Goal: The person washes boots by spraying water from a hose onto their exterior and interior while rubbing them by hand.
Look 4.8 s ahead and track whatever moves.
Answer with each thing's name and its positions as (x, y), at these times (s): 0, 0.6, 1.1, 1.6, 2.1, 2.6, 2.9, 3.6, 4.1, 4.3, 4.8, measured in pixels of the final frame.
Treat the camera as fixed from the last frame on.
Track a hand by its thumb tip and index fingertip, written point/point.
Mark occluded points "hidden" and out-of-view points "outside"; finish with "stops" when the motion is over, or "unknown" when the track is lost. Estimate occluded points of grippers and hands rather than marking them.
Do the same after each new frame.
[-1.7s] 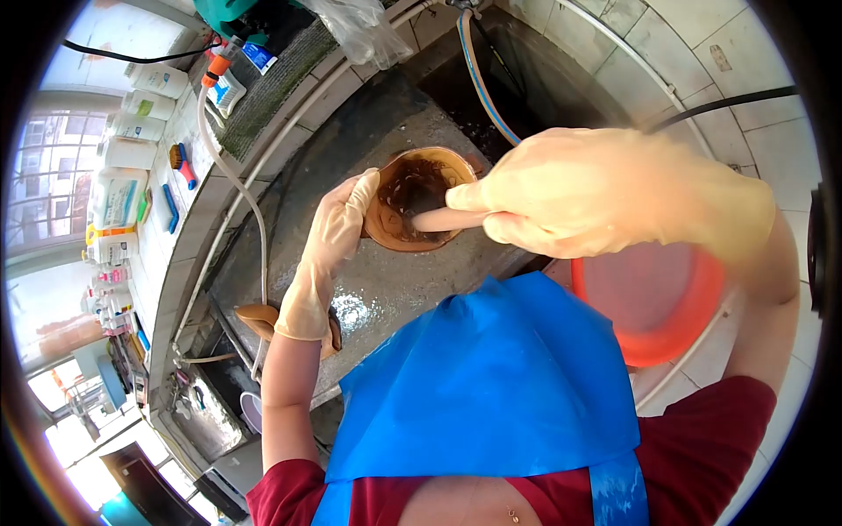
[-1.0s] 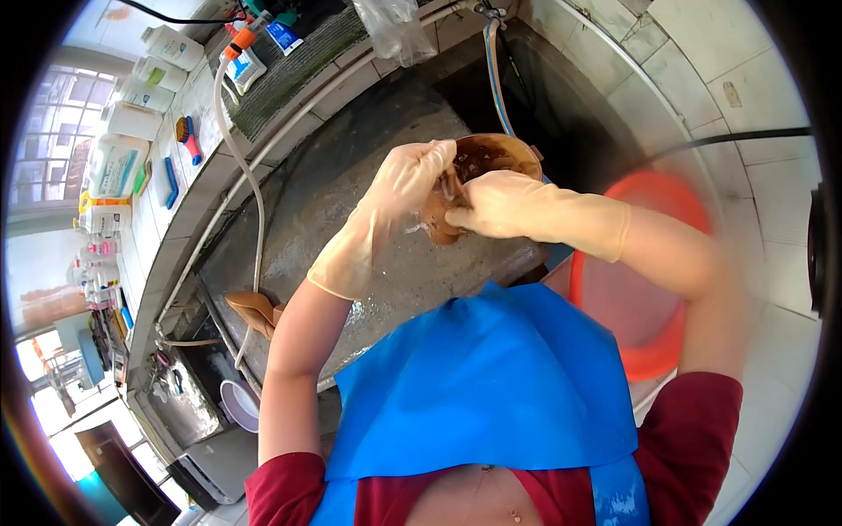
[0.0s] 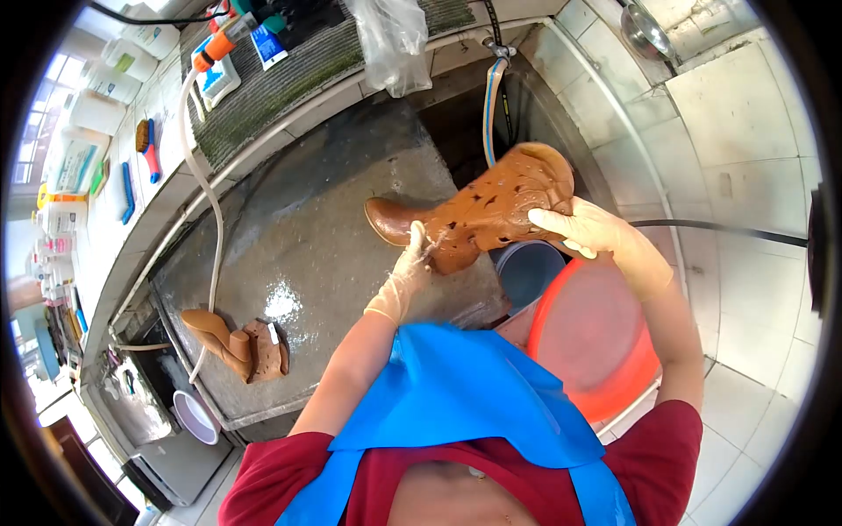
brown cut-out leather boot: (480, 213) (458, 161) (422, 168) (514, 122) (410, 165) (360, 198) (350, 200) (347, 210) (342, 220) (342, 221) (324, 224)
pinkish water hose with blue stripe: (489, 121) (562, 230) (556, 212) (571, 228) (521, 201) (434, 286) (430, 292) (358, 257) (392, 285) (375, 283) (407, 289)
left hand: (419, 224)/(441, 230) (378, 181)/(409, 176) (390, 165)/(376, 160) (506, 170)/(466, 114) (403, 164)/(354, 147) (326, 185)/(315, 197) (311, 185)/(301, 194) (296, 204)/(291, 197) (276, 216)/(292, 210) (273, 221)/(290, 212) (273, 221)/(269, 216)
right hand: (533, 211)/(543, 241) (525, 141)/(539, 174) (550, 159)/(543, 165) (582, 171)/(560, 175) (530, 217)/(518, 231) (453, 320)/(440, 277) (448, 328)/(442, 278) (383, 307)/(374, 246) (414, 324)/(408, 276) (400, 328)/(393, 273) (423, 326)/(418, 281)

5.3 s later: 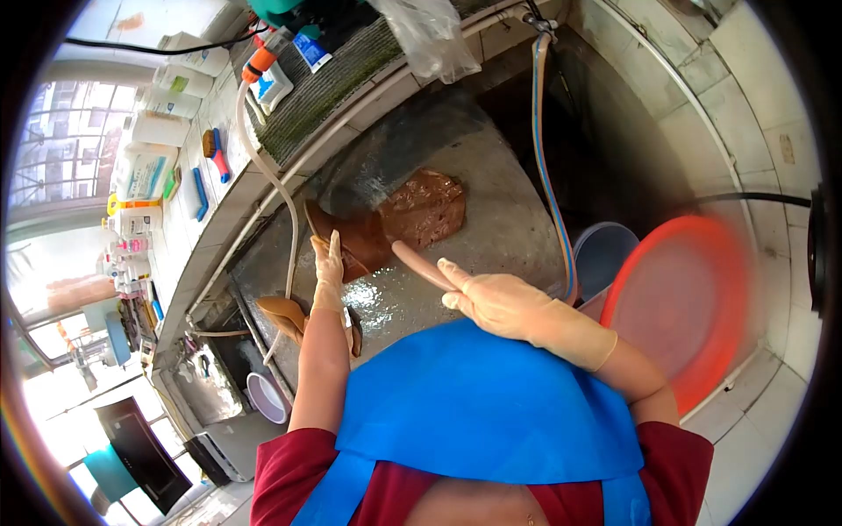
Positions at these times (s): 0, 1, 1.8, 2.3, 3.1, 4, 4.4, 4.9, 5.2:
brown cut-out leather boot: (388, 224) (378, 233) (382, 229) (362, 207) (516, 217) (496, 253) (488, 250) (499, 226) (522, 206)
pinkish water hose with blue stripe: (429, 270) (453, 223) (480, 224) (400, 213) (512, 184) (628, 255) (677, 294) (507, 194) (533, 171)
left hand: (337, 233)/(326, 233) (443, 212)/(413, 184) (447, 186)/(431, 190) (341, 202)/(323, 181) (500, 197)/(491, 170) (480, 238)/(460, 192) (474, 243)/(447, 190) (494, 201)/(482, 168) (514, 185)/(497, 160)
right hand: (450, 302)/(446, 258) (461, 244)/(473, 219) (494, 241)/(497, 216) (415, 219)/(407, 209) (527, 175)/(552, 171) (630, 234)/(641, 230) (563, 256)/(595, 256) (567, 231)/(578, 218) (592, 224)/(589, 210)

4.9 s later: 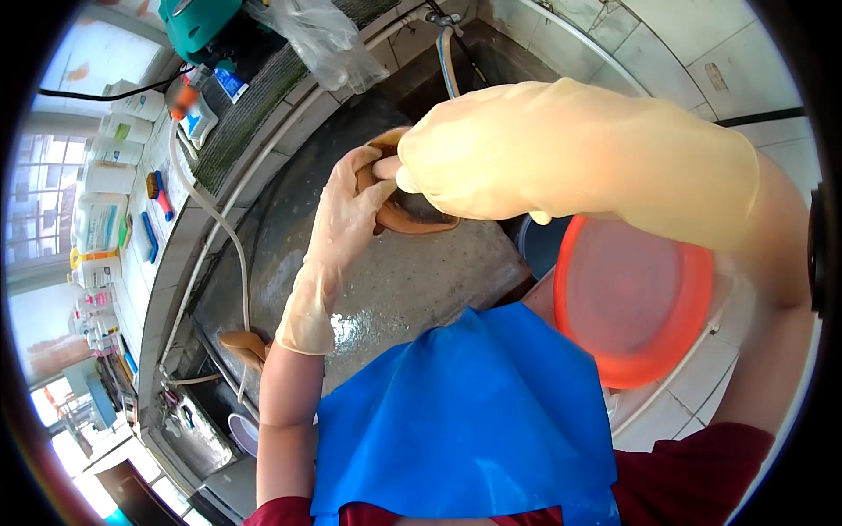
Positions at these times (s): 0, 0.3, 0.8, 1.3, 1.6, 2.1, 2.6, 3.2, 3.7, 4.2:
brown cut-out leather boot: (405, 208) (425, 184) (435, 172) (422, 184) (432, 169) (407, 165) (369, 146) (376, 142) (374, 146) (376, 140)
pinkish water hose with blue stripe: (389, 167) (418, 144) (437, 128) (431, 190) (467, 192) (439, 118) (389, 69) (388, 89) (389, 117) (440, 76)
left hand: (392, 182)/(381, 157) (409, 164)/(395, 147) (408, 153)/(396, 143) (392, 159)/(397, 163) (411, 195)/(413, 165) (385, 157)/(339, 154) (368, 103)/(350, 106) (360, 70)/(360, 79) (359, 70)/(360, 69) (349, 90)/(339, 76)
right hand: (454, 188)/(471, 176) (489, 181)/(487, 169) (482, 132)/(529, 135) (447, 192)/(515, 193) (481, 197)/(546, 199) (495, 128)/(521, 124) (424, 57)/(467, 77) (416, 97)/(444, 108) (416, 124)/(431, 132) (473, 78)/(454, 94)

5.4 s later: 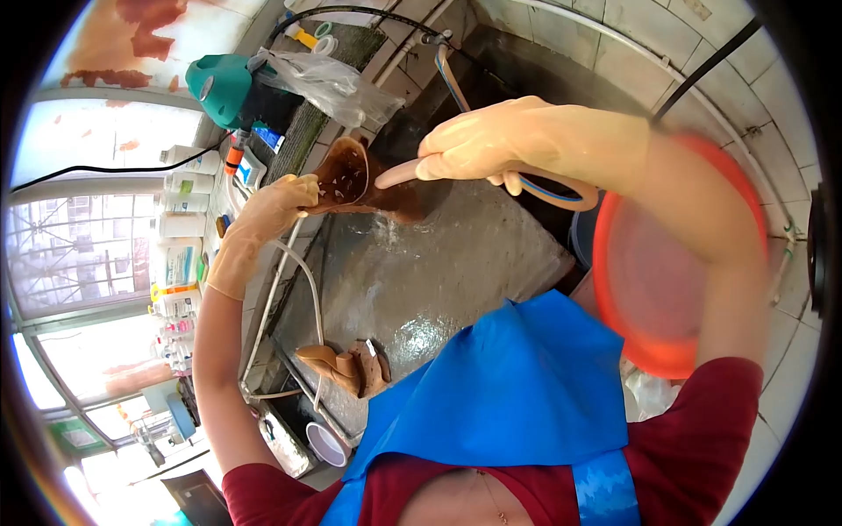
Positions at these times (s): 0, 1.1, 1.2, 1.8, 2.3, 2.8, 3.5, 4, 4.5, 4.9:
brown cut-out leather boot: (366, 184) (357, 211) (350, 214) (352, 225) (328, 227) (301, 245) (312, 253) (297, 248) (364, 224) (352, 205)
pinkish water hose with blue stripe: (405, 171) (395, 185) (370, 186) (367, 194) (307, 206) (256, 226) (286, 241) (301, 228) (401, 196) (396, 186)
left hand: (305, 211)/(308, 204) (323, 202)/(327, 201) (325, 219)/(328, 215) (330, 233)/(335, 218) (332, 241)/(326, 217) (331, 253)/(318, 229) (343, 261)/(330, 249) (322, 253)/(315, 245) (404, 215)/(395, 190) (386, 208)/(371, 175)
right hand: (426, 168)/(447, 170) (409, 182)/(422, 179) (389, 187)/(412, 186) (380, 191)/(405, 185) (315, 200)/(335, 179) (250, 230)/(276, 201) (272, 245)/(294, 209) (289, 230)/(315, 193) (411, 204)/(426, 192) (398, 194)/(416, 184)

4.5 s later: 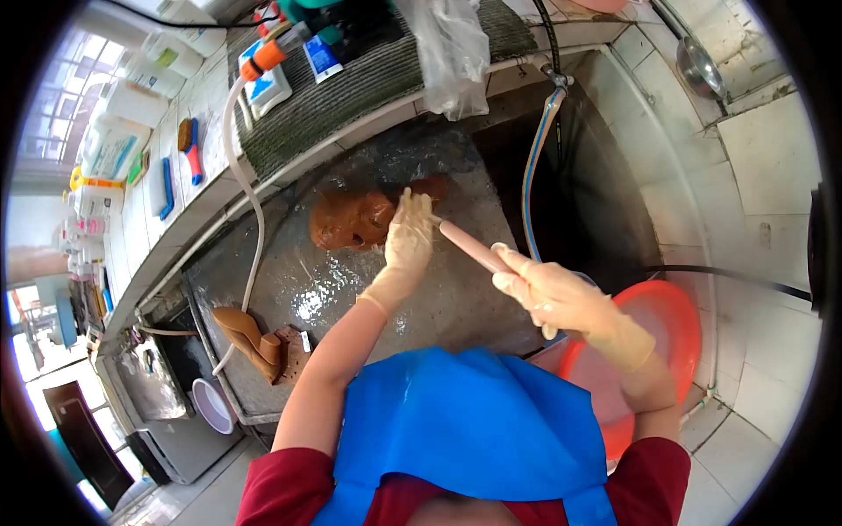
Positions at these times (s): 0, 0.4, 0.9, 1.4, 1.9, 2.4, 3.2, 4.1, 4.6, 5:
brown cut-out leather boot: (368, 217) (360, 186) (360, 174) (362, 167) (386, 174) (402, 195) (403, 171) (421, 224) (447, 258) (450, 256)
pinkish water hose with blue stripe: (479, 251) (467, 226) (443, 217) (446, 190) (463, 196) (524, 248) (559, 274) (535, 275) (572, 294) (565, 281)
left hand: (418, 231)/(422, 198) (397, 209)/(396, 161) (385, 191)/(374, 164) (383, 186)/(394, 144) (386, 188)/(383, 131) (412, 155)/(373, 83) (409, 112)/(377, 35) (384, 205)/(391, 58) (391, 281)/(393, 104) (400, 283)/(400, 104)
right hand: (502, 280)/(499, 255) (480, 249)/(481, 230) (458, 239)/(455, 225) (455, 206)/(458, 199) (486, 221)/(475, 202) (557, 294)/(528, 240) (599, 320)/(553, 247) (565, 305)/(535, 262) (616, 321)/(561, 269) (597, 302)/(561, 277)

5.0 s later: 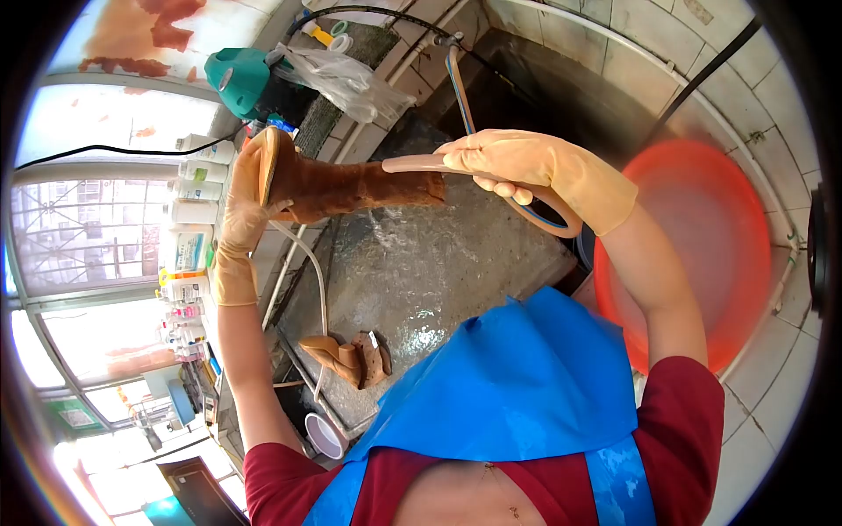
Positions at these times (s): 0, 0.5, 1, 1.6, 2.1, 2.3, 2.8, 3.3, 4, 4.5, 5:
brown cut-out leather boot: (335, 187) (357, 211) (383, 228) (384, 226) (324, 212) (339, 211) (358, 212) (368, 239) (377, 220) (374, 223) (368, 224)
pinkish water hose with blue stripe: (424, 163) (448, 149) (461, 181) (444, 196) (294, 191) (251, 187) (260, 216) (303, 233) (339, 204) (342, 243) (327, 234)
left hand: (296, 204)/(270, 135) (305, 191)/(301, 165) (347, 208)/(335, 187) (437, 248)/(430, 248) (280, 204)/(281, 210) (281, 198)/(283, 206) (312, 204)/(316, 210) (324, 233)/(324, 241) (341, 225)/(341, 234) (351, 245)/(349, 246) (345, 247)/(345, 249)
right hand: (453, 160)/(440, 165) (470, 150)/(464, 149) (476, 184)/(476, 184) (456, 197)/(466, 197) (295, 186)/(302, 189) (259, 184)/(277, 171) (258, 211)/(315, 170) (314, 222)/(331, 216) (340, 196)/(389, 182) (346, 215)/(382, 206) (331, 232)/(373, 222)

